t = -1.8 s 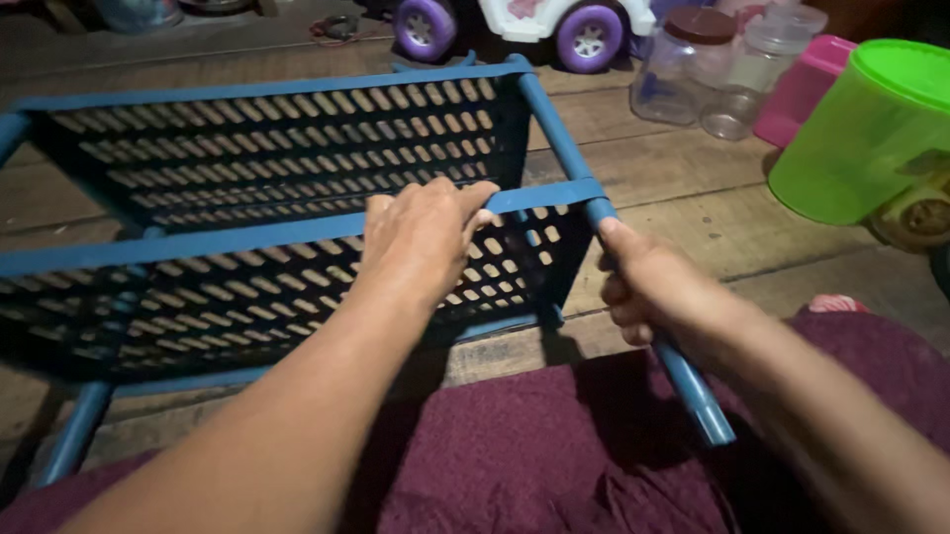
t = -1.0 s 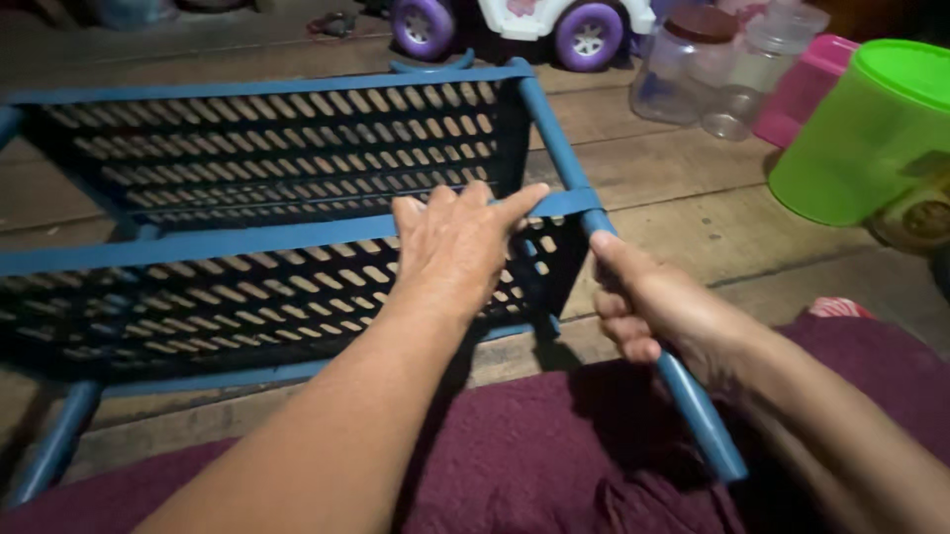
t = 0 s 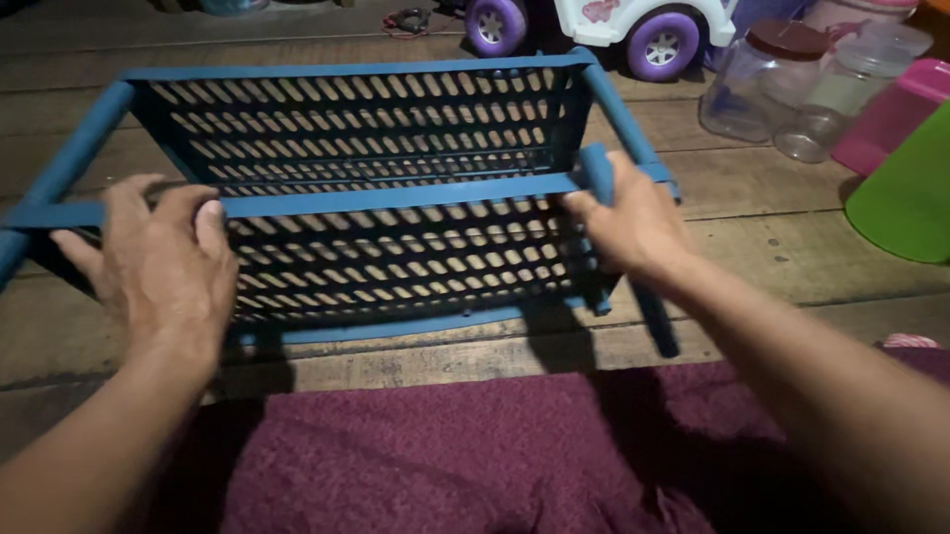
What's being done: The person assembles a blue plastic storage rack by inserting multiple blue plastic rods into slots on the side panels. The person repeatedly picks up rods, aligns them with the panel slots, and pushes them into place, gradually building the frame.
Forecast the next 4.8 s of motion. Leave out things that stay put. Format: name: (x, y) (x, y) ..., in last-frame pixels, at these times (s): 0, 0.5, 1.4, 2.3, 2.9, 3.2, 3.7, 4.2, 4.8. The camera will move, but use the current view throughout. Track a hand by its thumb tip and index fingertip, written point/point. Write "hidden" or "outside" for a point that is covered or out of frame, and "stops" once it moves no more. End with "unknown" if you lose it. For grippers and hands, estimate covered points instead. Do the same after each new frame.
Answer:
blue plastic storage rack: (364, 205) (444, 187) (528, 175) (509, 170) (517, 171) (509, 166) (513, 171) (517, 162) (533, 156)
blue plastic rod: (634, 252) (737, 213) (475, 396) (483, 378) (584, 380) (620, 356) (557, 374) (584, 407) (513, 367)
blue plastic rod: (7, 260) (172, 357) (429, 361) (439, 336) (514, 358) (567, 337) (503, 370) (539, 393) (479, 342)
left hand: (217, 209)/(213, 205) (218, 215)/(210, 224) (356, 198)/(379, 210) (377, 203)/(386, 205) (376, 193)/(382, 195) (367, 269)/(333, 213) (366, 242)/(366, 218) (357, 212)/(356, 202) (396, 168)/(386, 181)
right hand: (572, 194)/(586, 175) (687, 153)/(697, 141) (415, 281)/(398, 312) (408, 329)/(434, 332) (486, 360)/(484, 329) (526, 356)/(537, 337) (494, 403)/(474, 377) (502, 410)/(517, 389) (437, 352)/(461, 340)

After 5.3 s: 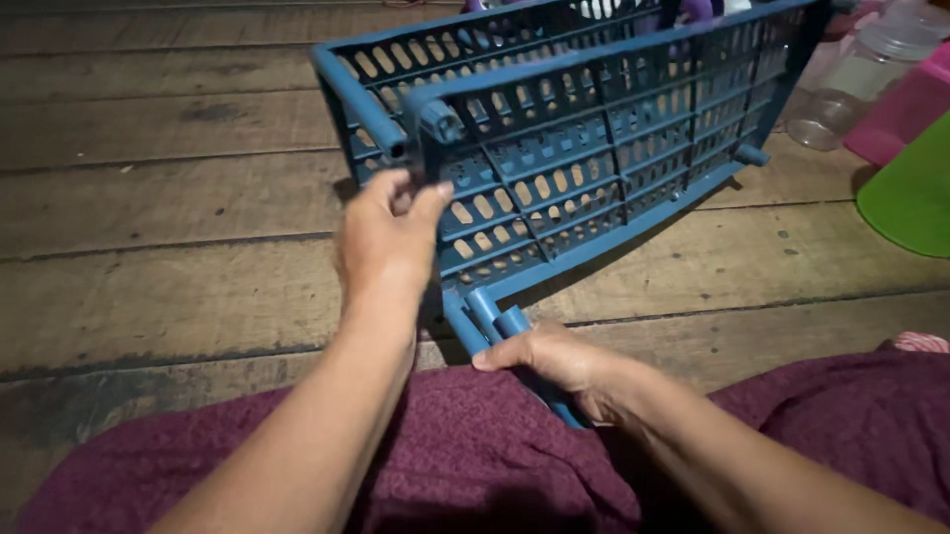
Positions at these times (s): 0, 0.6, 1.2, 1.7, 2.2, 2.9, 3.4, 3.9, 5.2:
blue plastic storage rack: (564, 126) (566, 130) (564, 132) (563, 127) (586, 123) (565, 116) (588, 134) (557, 133) (556, 153)
blue plastic rod: (546, 371) (582, 430) (599, 443) stops
blue plastic rod: (522, 356) (571, 416) (561, 474) stops
blue plastic rod: (475, 341) (442, 325) (442, 325) (450, 344) (438, 349) (480, 358) (529, 393) (547, 378) (652, 265)
left hand: (448, 189)/(426, 182) (421, 195)/(413, 188) (420, 191)/(412, 188) (427, 177)/(415, 179) (405, 147)/(396, 153) (420, 133)/(410, 159) (458, 245)/(439, 207) (470, 239)/(459, 212) (466, 291)/(450, 238)
right hand: (485, 363)/(493, 360) (511, 470)/(499, 403) (504, 405)/(503, 384) (460, 354)/(459, 346) (473, 349)/(476, 358) (445, 308)/(435, 342) (486, 336)/(493, 377) (515, 315)/(496, 358) (616, 232)/(627, 225)

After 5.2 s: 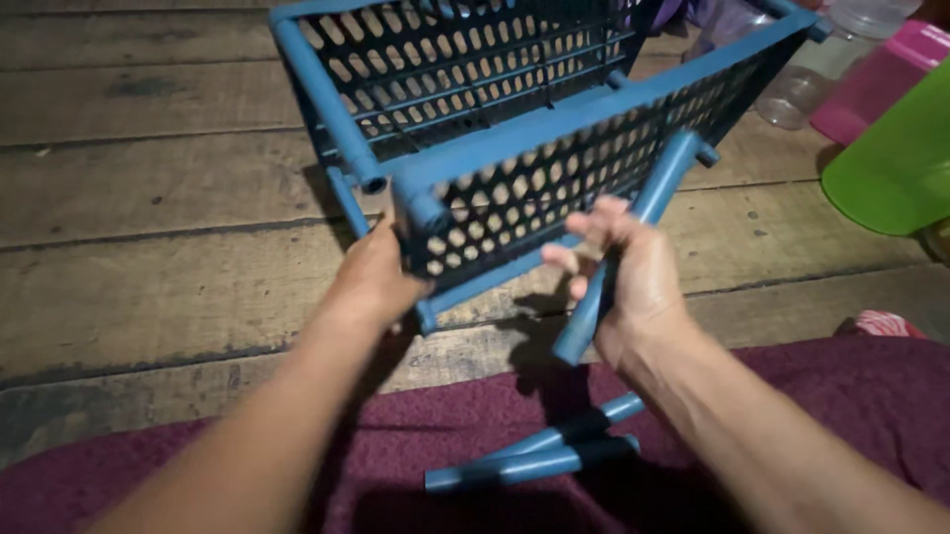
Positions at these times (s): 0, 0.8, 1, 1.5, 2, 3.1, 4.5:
blue plastic storage rack: (527, 126) (514, 113) (468, 126) (468, 146) (484, 136) (493, 159) (471, 154)
blue plastic rod: (628, 248) (579, 131) (601, 120) (641, 141) (656, 107) (572, 255) (332, 231)
blue plastic rod: (330, 104) (340, 115) (380, 187) (541, 291) (570, 297) (570, 297) (557, 274)
left hand: (433, 278)/(415, 220) (354, 165)/(391, 153) (406, 226)/(425, 220) (610, 309)/(580, 275) (386, 181)/(319, 120) (433, 190)/(351, 136) (395, 238)/(341, 218)
right hand: (591, 213)/(602, 205) (532, 112)/(543, 125) (555, 120)/(572, 120) (621, 184)/(608, 109) (615, 164)/(620, 146) (498, 292)/(501, 247) (429, 346)/(440, 291)

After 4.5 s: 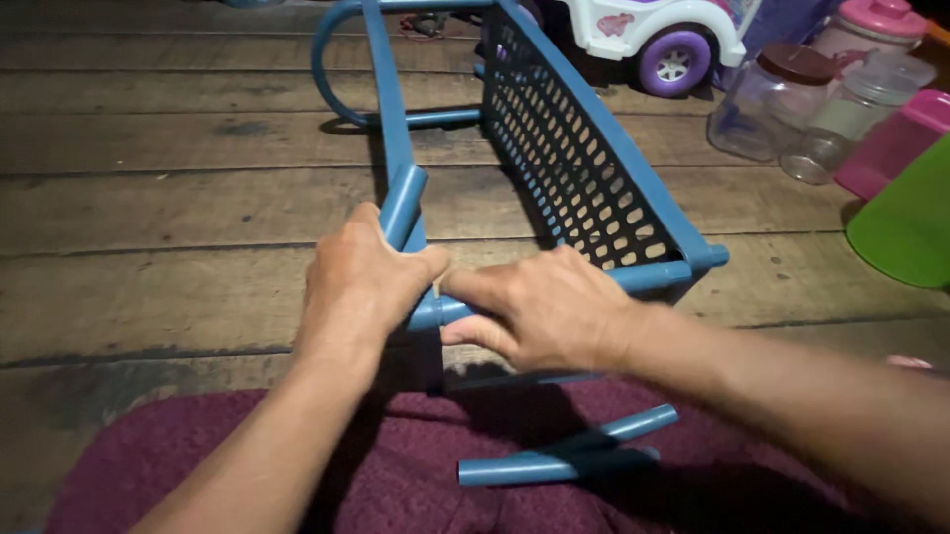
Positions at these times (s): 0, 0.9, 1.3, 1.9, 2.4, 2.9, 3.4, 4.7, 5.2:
blue plastic storage rack: (497, 193) (488, 196) (495, 197) (494, 200) (486, 192) (502, 189) (502, 191) (522, 200) (525, 197)
blue plastic rod: (383, 252) (395, 256) (394, 257) (401, 254) (399, 254) (427, 248) (364, 253) (535, 301) (663, 297)
blue plastic rod: (567, 291) (570, 297) (573, 298) (571, 302) (579, 299) (586, 301) (635, 274) (640, 452) (626, 463)
left hand: (434, 258)/(391, 242) (438, 259)/(395, 205) (443, 260)/(398, 206) (445, 260)/(407, 202) (445, 260)/(414, 203) (464, 264)/(422, 204) (416, 256)/(382, 188) (470, 195)/(407, 130) (447, 331)/(417, 256)
right hand: (458, 347)/(469, 305) (456, 331)/(490, 347) (455, 343)/(460, 295) (453, 361)/(455, 304) (465, 335)/(472, 305) (509, 345)/(507, 355) (545, 283)/(522, 274) (525, 292)/(526, 297) (656, 275)/(635, 302)

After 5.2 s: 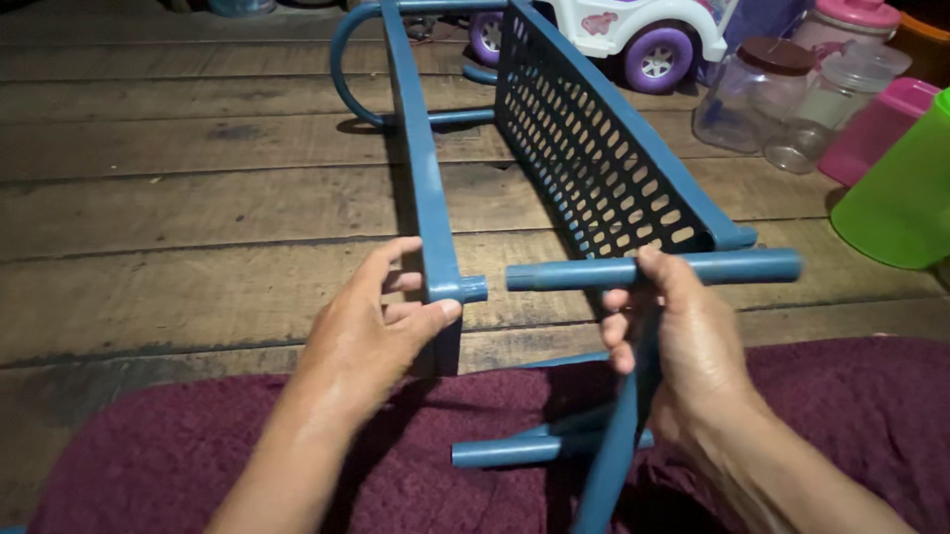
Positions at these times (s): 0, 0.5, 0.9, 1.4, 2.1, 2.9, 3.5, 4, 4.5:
blue plastic storage rack: (520, 181) (516, 183) (506, 178) (497, 183) (497, 188) (506, 179) (515, 177) (502, 178) (500, 180)
blue plastic rod: (653, 271) (636, 274) (620, 273) (591, 292) (562, 279) (568, 277) (563, 281) (552, 273) (538, 276)
blue plastic rod: (620, 430) (622, 424) (774, 319) (856, 338) (803, 280) (899, 331) (847, 342) (842, 354) (834, 349)
left hand: (447, 310)/(417, 241) (446, 309)/(411, 239) (442, 304)/(433, 237) (457, 307)/(428, 250) (420, 318)/(422, 251) (402, 275)/(407, 201) (634, 290)/(674, 256) (633, 270)/(660, 239) (614, 274)/(618, 257)
right hand: (646, 251)/(627, 279) (633, 232)/(590, 274) (593, 302)/(580, 272) (560, 326)/(542, 286) (538, 309)/(522, 259) (700, 159)/(692, 129) (693, 237)/(693, 250) (685, 239)/(676, 249) (685, 234)/(679, 269)

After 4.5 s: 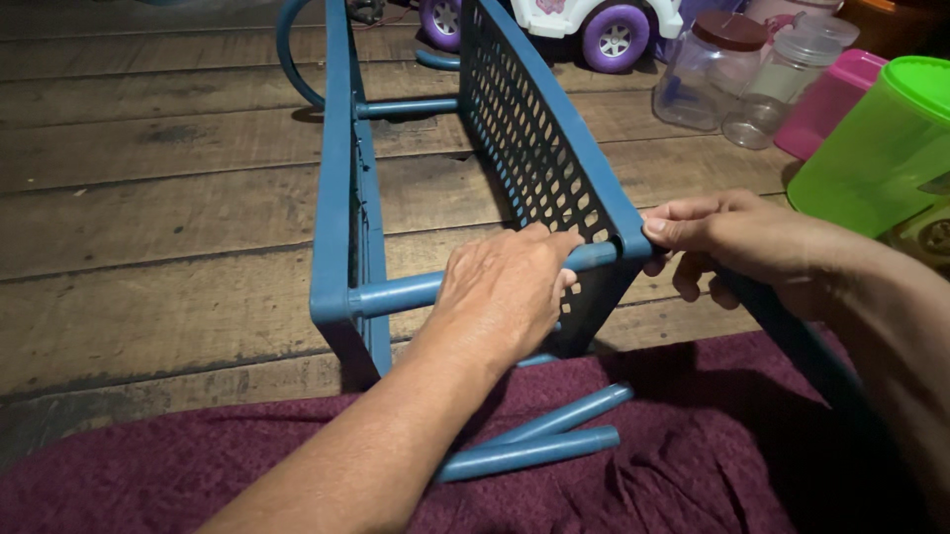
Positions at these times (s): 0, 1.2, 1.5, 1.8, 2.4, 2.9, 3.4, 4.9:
blue plastic storage rack: (445, 174) (434, 181) (443, 180) (435, 178) (439, 175) (464, 171) (469, 152) (398, 187)
blue plastic rod: (487, 280) (466, 290) (474, 288) (479, 285) (502, 276) stops
blue plastic rod: (794, 338) (805, 358) (803, 364) (788, 352) (897, 377) (672, 409) (583, 319) (713, 259)
left hand: (568, 272)/(573, 253) (541, 312)/(492, 288) (552, 295)/(499, 280) (562, 285)/(530, 249) (381, 350)/(323, 325) (395, 328)/(356, 306) (402, 217)/(355, 236) (585, 325)/(559, 290)
right hand: (642, 224)/(637, 259) (622, 270)/(641, 307) (638, 237)/(674, 282) (634, 245)/(632, 274) (836, 162)/(836, 156) (745, 298)/(741, 295) (733, 275)/(696, 273) (822, 202)/(819, 210)

